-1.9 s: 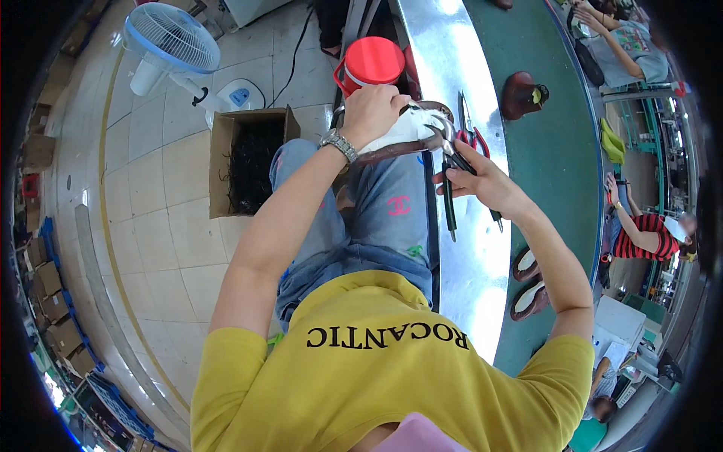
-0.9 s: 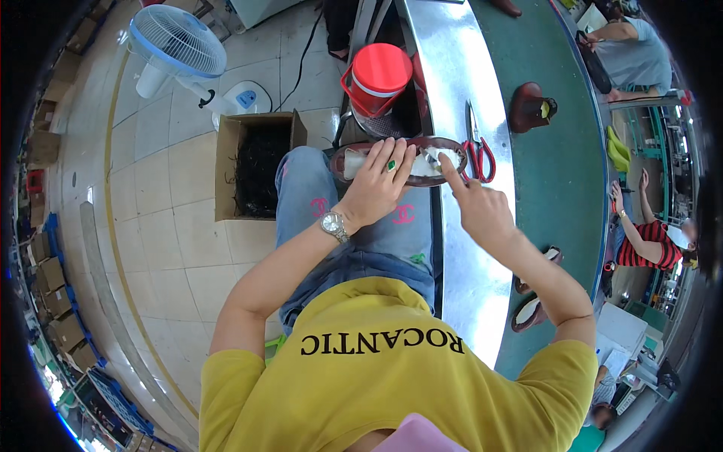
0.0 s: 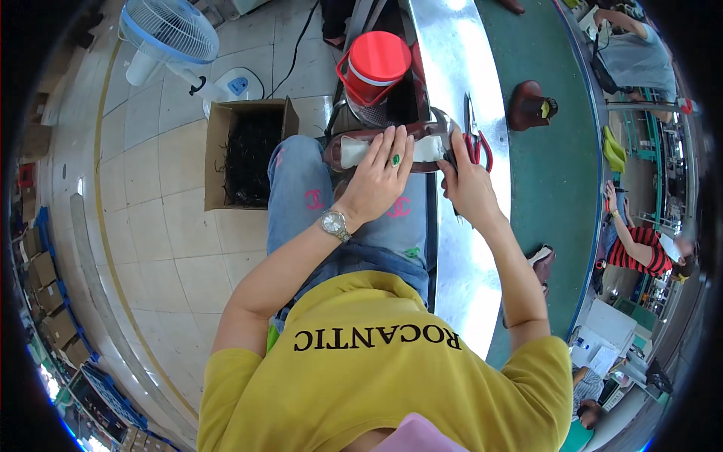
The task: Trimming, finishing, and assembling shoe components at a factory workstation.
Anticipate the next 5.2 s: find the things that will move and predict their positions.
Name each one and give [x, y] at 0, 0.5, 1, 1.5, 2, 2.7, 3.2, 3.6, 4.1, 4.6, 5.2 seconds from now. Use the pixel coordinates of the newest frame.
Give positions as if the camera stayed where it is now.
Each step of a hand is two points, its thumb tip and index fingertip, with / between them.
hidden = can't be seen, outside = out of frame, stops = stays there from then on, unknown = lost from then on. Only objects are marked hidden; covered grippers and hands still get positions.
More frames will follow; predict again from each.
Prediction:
brown leather ankle boot: [393, 148] [389, 148] [389, 146] [399, 143] [394, 149] [389, 140] [390, 143] [391, 147] [339, 203] stops
green-handled lasting pliers: [448, 149] [444, 138] [428, 142] [419, 184] [418, 190] [407, 149] [380, 151] [383, 151] [401, 201] [340, 187] [378, 147]
left hand: [400, 173]/[406, 138] [398, 171]/[403, 138] [402, 167]/[403, 142] [378, 133]/[386, 101] [374, 169]/[381, 131] [373, 169]/[376, 138] [366, 176]/[344, 117] [363, 175]/[343, 104] [358, 240]/[327, 174] [350, 241]/[329, 171] [353, 187]/[345, 158]
right hand: [443, 165]/[453, 125] [439, 160]/[447, 115] [434, 165]/[434, 115] [415, 195]/[407, 166] [416, 201]/[415, 163] [414, 167]/[411, 117] [392, 164]/[396, 116] [394, 167]/[386, 122] [402, 226]/[397, 169] [367, 197]/[329, 162] [383, 161]/[369, 102]

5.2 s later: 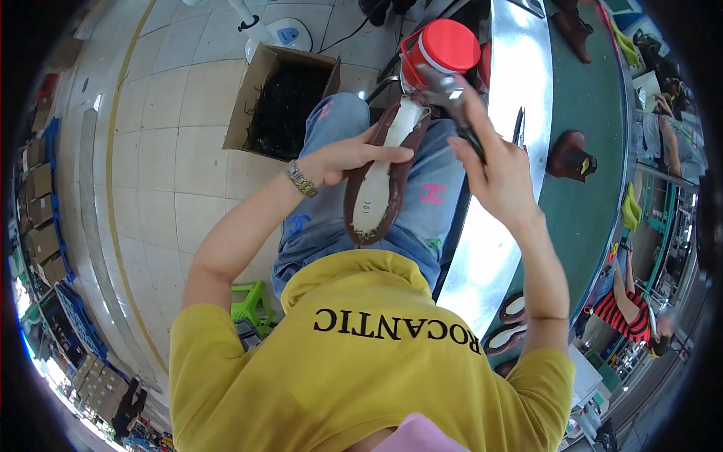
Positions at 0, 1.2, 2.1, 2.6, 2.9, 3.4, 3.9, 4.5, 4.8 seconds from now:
brown leather ankle boot: [382, 169] [398, 197] [401, 196] [412, 199] [479, 180] [555, 253] [550, 262] stops
brown leather ankle boot: [571, 157] [571, 157] [571, 157] [571, 157] [571, 157] [571, 157] [572, 170] [486, 215] [419, 204]
green-handled lasting pliers: [463, 124] [462, 248] [439, 228] [486, 238] stops
left hand: [408, 158]/[398, 130] [420, 183]/[417, 165] [425, 182]/[419, 169] [429, 184]/[426, 167] [482, 89]/[513, 140] [422, 150]/[427, 155] [414, 175]/[423, 171] [436, 253]/[482, 179] [393, 251]/[410, 169]
right hand: [454, 141]/[466, 80] [437, 272]/[429, 229] [442, 242]/[446, 196] [469, 254]/[491, 229] [446, 274]/[493, 215] [556, 259]/[560, 265] [569, 184]/[574, 187] [534, 187]/[531, 190] [454, 157]/[451, 165]

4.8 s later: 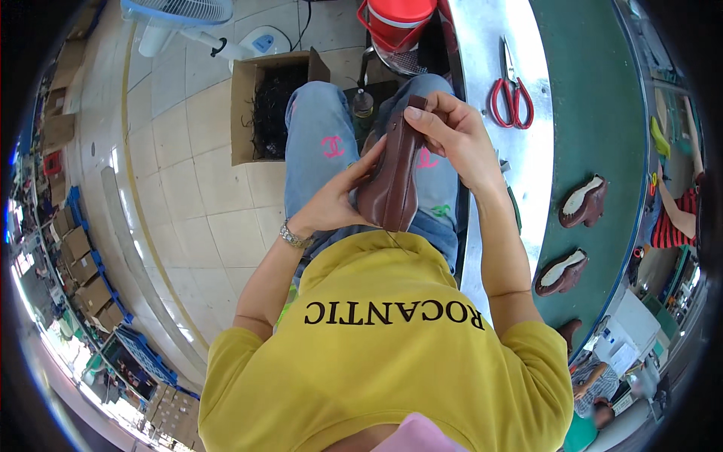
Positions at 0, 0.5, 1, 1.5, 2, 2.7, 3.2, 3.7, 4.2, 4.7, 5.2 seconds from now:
brown leather ankle boot: [392, 172] [382, 160] [371, 178] [380, 176] [381, 175] [378, 171] [379, 177] [377, 167] [326, 132] [358, 140] [357, 145]
green-handled lasting pliers: [511, 198] [511, 198] [511, 198] [511, 198] [511, 198] [511, 198] [511, 198] [511, 198] [501, 183] [464, 161] [383, 108]
thin black band: hidden hidden hidden hidden hidden hidden hidden hidden [305, 154] [357, 104] [363, 121]
left hand: [385, 228]/[383, 137] [369, 224]/[363, 127] [380, 211]/[373, 143] [396, 203]/[374, 140] [417, 164]/[398, 131] [390, 127]/[393, 128] [388, 207]/[389, 139] [368, 224]/[365, 123] [322, 165]/[317, 135] [371, 115]/[360, 95] [359, 84]/[374, 63]
right hand: [412, 111]/[415, 120] [385, 222]/[407, 151] [391, 232]/[397, 176] [392, 229]/[406, 177] [383, 238]/[403, 173] [376, 224]/[405, 177] [378, 236]/[402, 190] [381, 214]/[407, 171] [496, 203]/[515, 184] [461, 171]/[457, 151] [392, 129]/[394, 102]

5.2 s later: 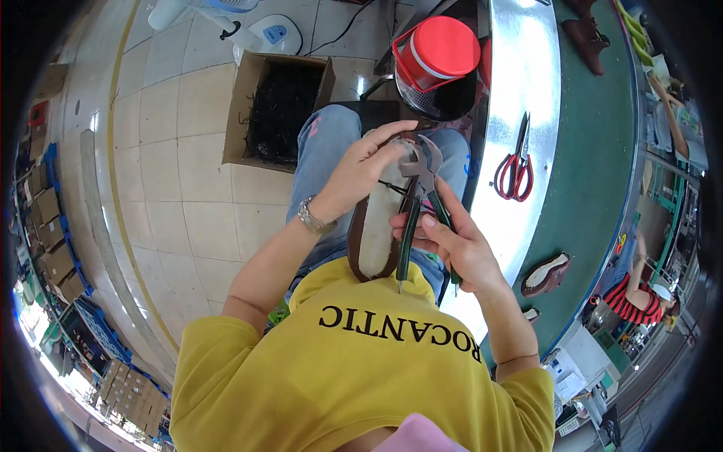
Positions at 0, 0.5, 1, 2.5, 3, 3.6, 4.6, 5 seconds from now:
brown leather ankle boot: [382, 209] [384, 211] [384, 208] [370, 195] [380, 190] [396, 194] [381, 189] [395, 191]
green-handled lasting pliers: [424, 198] [425, 199] [445, 205] [485, 236] [483, 242] stops
red-handled scissors: [516, 164] [516, 164] [516, 164] [516, 164] [515, 169] [413, 287] [528, 197] [535, 179]
left hand: [399, 151]/[414, 127] [399, 148]/[414, 133] [401, 144]/[404, 130] [386, 192]/[395, 168] [374, 171]/[370, 168] [381, 178]/[381, 175] [291, 118]/[279, 106] [422, 202]/[437, 172]
right hand: [426, 218]/[426, 178] [415, 221]/[432, 179] [449, 229]/[450, 172] [470, 249]/[494, 234] [506, 174]/[506, 172] [428, 265]/[403, 285] [515, 192]/[530, 189] [505, 220]/[516, 211]

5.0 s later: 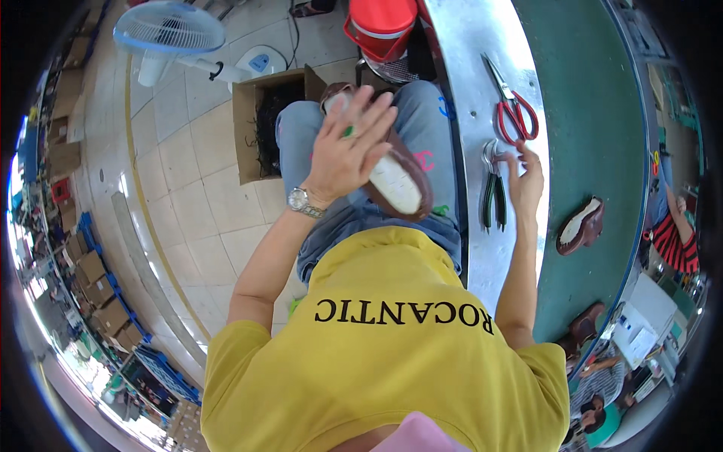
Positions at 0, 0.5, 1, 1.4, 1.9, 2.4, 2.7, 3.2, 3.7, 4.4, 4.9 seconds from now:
brown leather ankle boot: [378, 155] [397, 98] [397, 86] [402, 98] [404, 98] [409, 99] [409, 96] [413, 97] [409, 95] [406, 87] [396, 100]
green-handled lasting pliers: [493, 184] [497, 183] [478, 120] [460, 123] [462, 78] [464, 90] [462, 75] [440, 80] [420, 76] [383, 79] [394, 73]
left hand: [388, 146]/[388, 111] [421, 82]/[423, 63] [416, 60]/[400, 56] [412, 127]/[411, 73] [413, 121]/[413, 83] [418, 120]/[416, 82] [419, 118]/[415, 78] [421, 116]/[417, 84] [386, 114]/[385, 76] [379, 126]/[348, 73] [369, 131]/[339, 57]
right hand: [508, 154]/[519, 142] [499, 171]/[504, 161] [462, 126]/[456, 86] [447, 134]/[447, 93] [466, 102]/[457, 51] [461, 103]/[457, 61] [463, 90]/[462, 49] [453, 104]/[443, 57] [439, 98]/[425, 39] [402, 112]/[394, 57] [415, 93]/[402, 44]

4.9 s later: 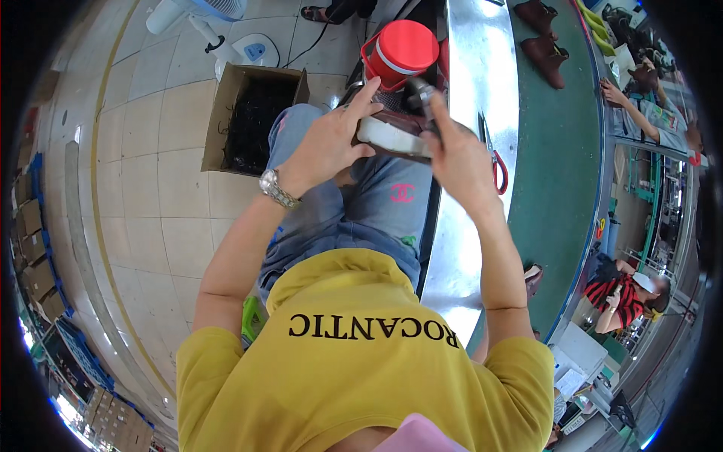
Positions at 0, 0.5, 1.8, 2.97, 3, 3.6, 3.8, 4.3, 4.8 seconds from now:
brown leather ankle boot: [398, 134] [340, 167] [361, 181] [351, 181] [350, 181] [351, 179] [353, 177] [355, 175] [349, 185]
green-handled lasting pliers: [428, 116] [408, 199] [376, 127] [373, 152] [363, 152] [352, 175] [347, 187] [340, 209] [355, 125]
left hand: [374, 156]/[378, 81] [328, 166]/[316, 156] [361, 155]/[367, 135] [341, 167]/[351, 146] [338, 167]/[351, 148] [344, 188]/[341, 149] [348, 200]/[339, 150] [339, 242]/[340, 161] [362, 167]/[355, 139]
right hand: [429, 136]/[437, 91] [406, 214]/[407, 174] [375, 146]/[345, 85] [376, 173]/[350, 127] [373, 175]/[352, 128] [366, 195]/[340, 145] [370, 205]/[334, 158] [384, 219]/[334, 194] [376, 150]/[351, 104]

